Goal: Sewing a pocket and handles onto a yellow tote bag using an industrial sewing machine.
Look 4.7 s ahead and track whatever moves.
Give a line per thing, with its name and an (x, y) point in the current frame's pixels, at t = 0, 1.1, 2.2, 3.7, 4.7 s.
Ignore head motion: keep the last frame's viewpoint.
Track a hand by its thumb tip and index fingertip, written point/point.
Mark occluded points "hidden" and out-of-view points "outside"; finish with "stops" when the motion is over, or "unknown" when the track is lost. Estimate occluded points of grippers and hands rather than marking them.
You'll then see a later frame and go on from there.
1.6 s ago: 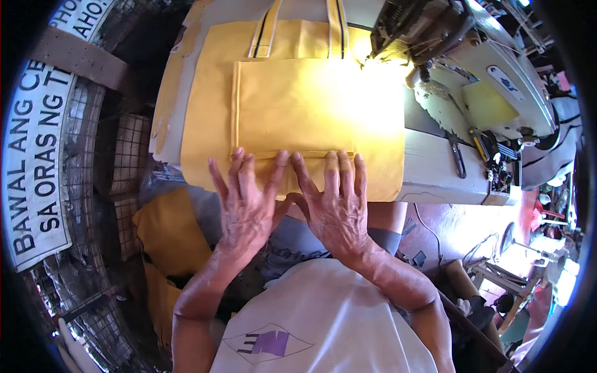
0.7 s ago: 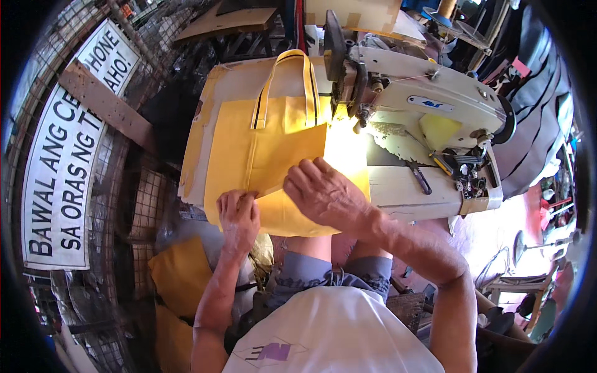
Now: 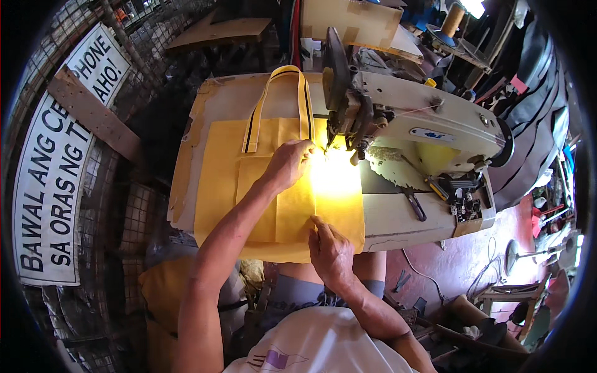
left hand: (312, 161)/(313, 151) (308, 159)/(315, 145) (307, 164)/(313, 149) (271, 249)/(279, 232) (285, 216)/(281, 196)
right hand: (314, 232)/(316, 219) (313, 240)/(318, 224) (315, 245)/(316, 228) (313, 218)/(314, 165) (313, 220)/(315, 166)

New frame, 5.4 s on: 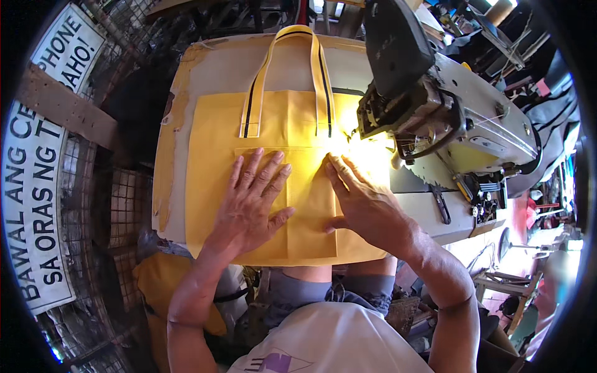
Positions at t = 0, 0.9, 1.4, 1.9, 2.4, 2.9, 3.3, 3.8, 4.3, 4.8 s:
yellow tote bag panel with striped handle: (287, 177) (289, 177) (305, 183) (307, 185) (306, 186) (305, 184) (306, 180) (307, 175) stops
yellow fabric pocket piece: (285, 200) (286, 200) (301, 212) (304, 212) (304, 213) (303, 216) (302, 212) (304, 203) (308, 197) (309, 197)
left hand: (292, 210)/(286, 168) (326, 194)/(324, 156) (342, 208)/(341, 166) (347, 211)/(344, 172) (347, 213)/(345, 173) (349, 211)/(344, 170) (349, 209)/(344, 168) (344, 202)/(341, 159) (346, 200)/(346, 155) (349, 196)/(345, 154)
right hand: (327, 230)/(333, 163) (328, 227)/(332, 168) (344, 235)/(351, 182) (355, 154)/(357, 152) (360, 157)/(362, 158) (361, 165)/(358, 157) (371, 177)/(371, 170) (365, 170)/(371, 167) (368, 168)/(376, 163) (369, 162)/(369, 155)

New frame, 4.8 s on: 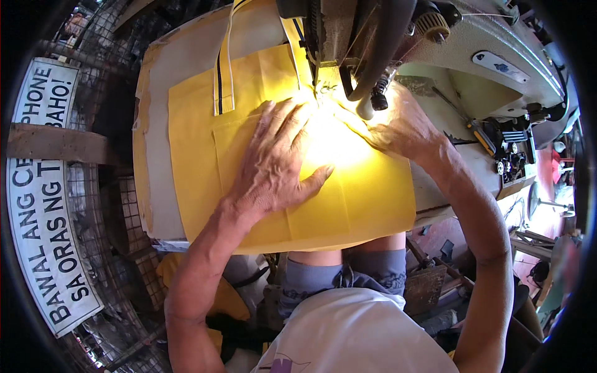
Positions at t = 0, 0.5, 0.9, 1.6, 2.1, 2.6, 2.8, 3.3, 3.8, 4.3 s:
left hand: (330, 164)/(316, 114) (328, 160)/(315, 108) (324, 156)/(316, 105) (324, 160)/(318, 114) (326, 163)/(317, 116) (324, 162)/(314, 113) (323, 161)/(315, 109) (320, 157)/(313, 104) (321, 155)/(313, 104) (324, 161)/(314, 111)
right hand: (348, 118)/(348, 109) (493, 144)/(504, 124) (497, 149)/(508, 130) (493, 150)/(495, 135) (492, 151)/(497, 136) (492, 151)/(507, 136) (491, 151)/(507, 135) (491, 152)/(507, 135) (492, 151)/(506, 135) (492, 151)/(497, 136)

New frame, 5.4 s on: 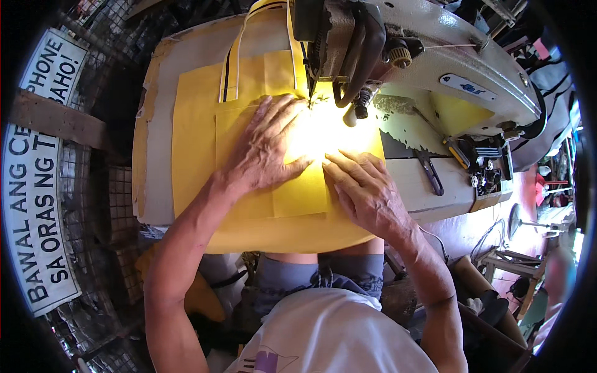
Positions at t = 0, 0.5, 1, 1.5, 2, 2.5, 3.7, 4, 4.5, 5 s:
yellow tote bag panel with striped handle: (277, 147) (276, 145) (274, 151) (274, 153) (272, 154) (272, 155) (271, 160) (270, 161) (270, 159) (271, 153)
yellow fabric pocket piece: (271, 160) (270, 151) (267, 147) (269, 145) (270, 146) (272, 146) (269, 146) (269, 146) (268, 139) (269, 140)
left hand: (312, 156)/(307, 110) (308, 146)/(305, 105) (300, 157)/(303, 139) (306, 164)/(321, 147) (250, 154)/(257, 131) (261, 194)/(255, 165) (256, 187)/(253, 173) (262, 193)/(253, 172) (257, 180)/(255, 170) (250, 191)/(265, 171)
right hand: (343, 188)/(333, 165) (337, 179)/(334, 164) (322, 183)/(326, 166) (324, 179)/(325, 174) (327, 186)/(332, 178) (327, 190)/(326, 170) (327, 180)/(326, 171) (325, 180)/(327, 173) (328, 177)/(327, 171) (338, 189)/(328, 176)

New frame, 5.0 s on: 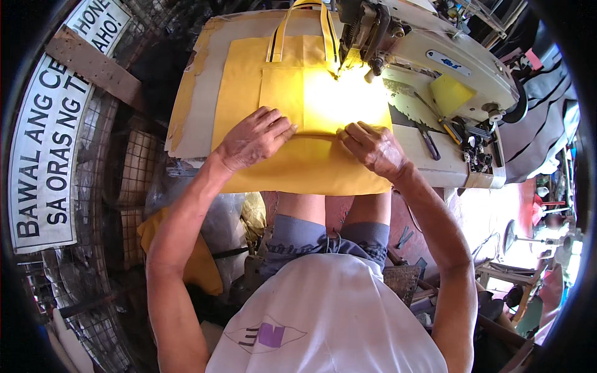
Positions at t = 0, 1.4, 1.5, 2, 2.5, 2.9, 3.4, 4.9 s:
yellow tote bag panel with striped handle: (302, 110) (307, 111) (308, 110) (311, 107) (311, 106) (309, 107) (308, 108) (301, 79)
yellow fabric pocket piece: (302, 100) (300, 102) (300, 101) (301, 103) (302, 103) (301, 104) (301, 104) (300, 63)
left hand: (279, 140)/(295, 125) (302, 139)/(309, 131) (308, 140)/(319, 131) (312, 143)/(333, 136) (312, 146)/(336, 139) (315, 147)/(339, 140) (318, 148)/(342, 140) (313, 103)/(327, 100)
right hand: (353, 147)/(346, 134) (351, 156)/(345, 140) (352, 158)/(344, 140) (353, 163)/(350, 143) (353, 165)/(350, 144) (353, 166)/(348, 146) (354, 168)/(350, 144) (356, 127)/(350, 112)

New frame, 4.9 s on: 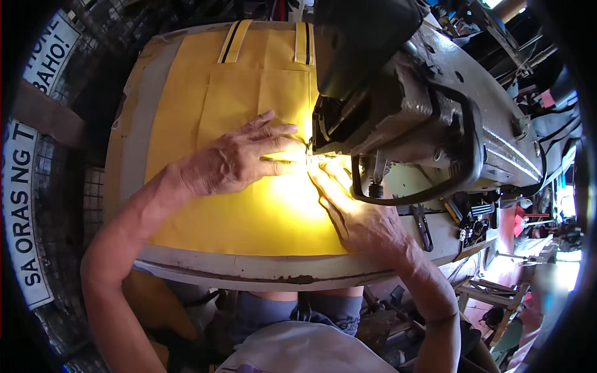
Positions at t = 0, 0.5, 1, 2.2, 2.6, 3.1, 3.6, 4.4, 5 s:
yellow tote bag panel with striped handle: (257, 140) (259, 135) (252, 134) (266, 195) (262, 206) (267, 211) (267, 219) (263, 219) (266, 223)
yellow fabric pocket piece: (256, 114) (257, 109) (249, 109) (256, 202) (254, 208) (253, 217) (252, 223) (246, 220) (250, 227)
left hand: (272, 178)/(293, 171) (268, 161)/(295, 160) (265, 163)/(288, 155) (294, 205)/(294, 174) (279, 210)/(302, 186) (297, 252)/(308, 231) (259, 225)/(270, 221) (256, 218)/(256, 206) (266, 226)/(267, 222)
right hand: (330, 211)/(324, 188) (553, 178)/(555, 160) (533, 171)/(533, 161) (353, 262)/(351, 250) (330, 256)/(323, 246) (321, 219)/(302, 201) (297, 218)/(287, 206) (268, 212)/(266, 201) (289, 230)/(283, 215)

